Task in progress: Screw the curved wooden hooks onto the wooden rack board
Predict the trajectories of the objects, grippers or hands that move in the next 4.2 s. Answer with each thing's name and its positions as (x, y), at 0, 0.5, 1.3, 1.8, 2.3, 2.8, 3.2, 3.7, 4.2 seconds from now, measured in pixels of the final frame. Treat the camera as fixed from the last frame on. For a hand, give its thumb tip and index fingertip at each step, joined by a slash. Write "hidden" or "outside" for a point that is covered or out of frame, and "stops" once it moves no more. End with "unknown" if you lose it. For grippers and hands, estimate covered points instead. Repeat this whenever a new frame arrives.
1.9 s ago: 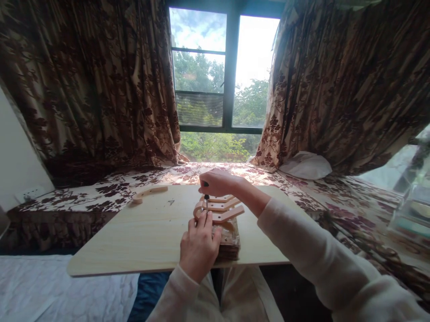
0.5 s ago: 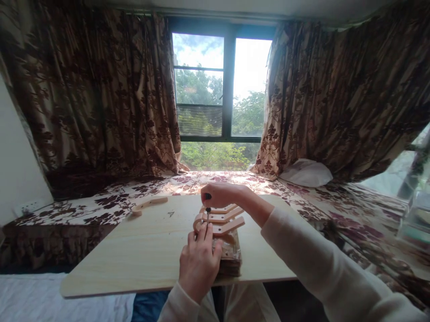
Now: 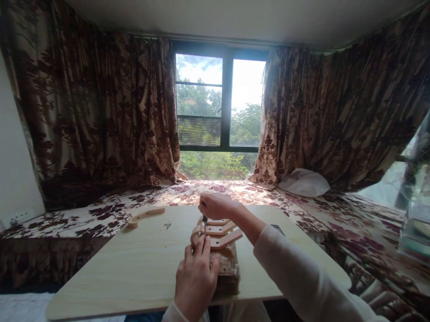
left hand: (211, 255)/(209, 237) (212, 254)/(209, 237) (213, 254)/(209, 236) (212, 255)/(209, 237) (212, 254)/(209, 237) (212, 254)/(209, 236) (212, 254)/(209, 237) (216, 265)/(209, 238) (224, 270)/(213, 242)

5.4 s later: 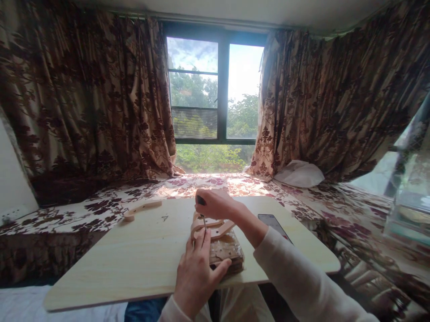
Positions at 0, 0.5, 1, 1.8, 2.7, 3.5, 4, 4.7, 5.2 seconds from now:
left hand: (222, 258)/(209, 230) (220, 259)/(206, 230) (221, 259)/(207, 231) (218, 259)/(206, 230) (214, 265)/(207, 237) (218, 245)/(211, 231) stops

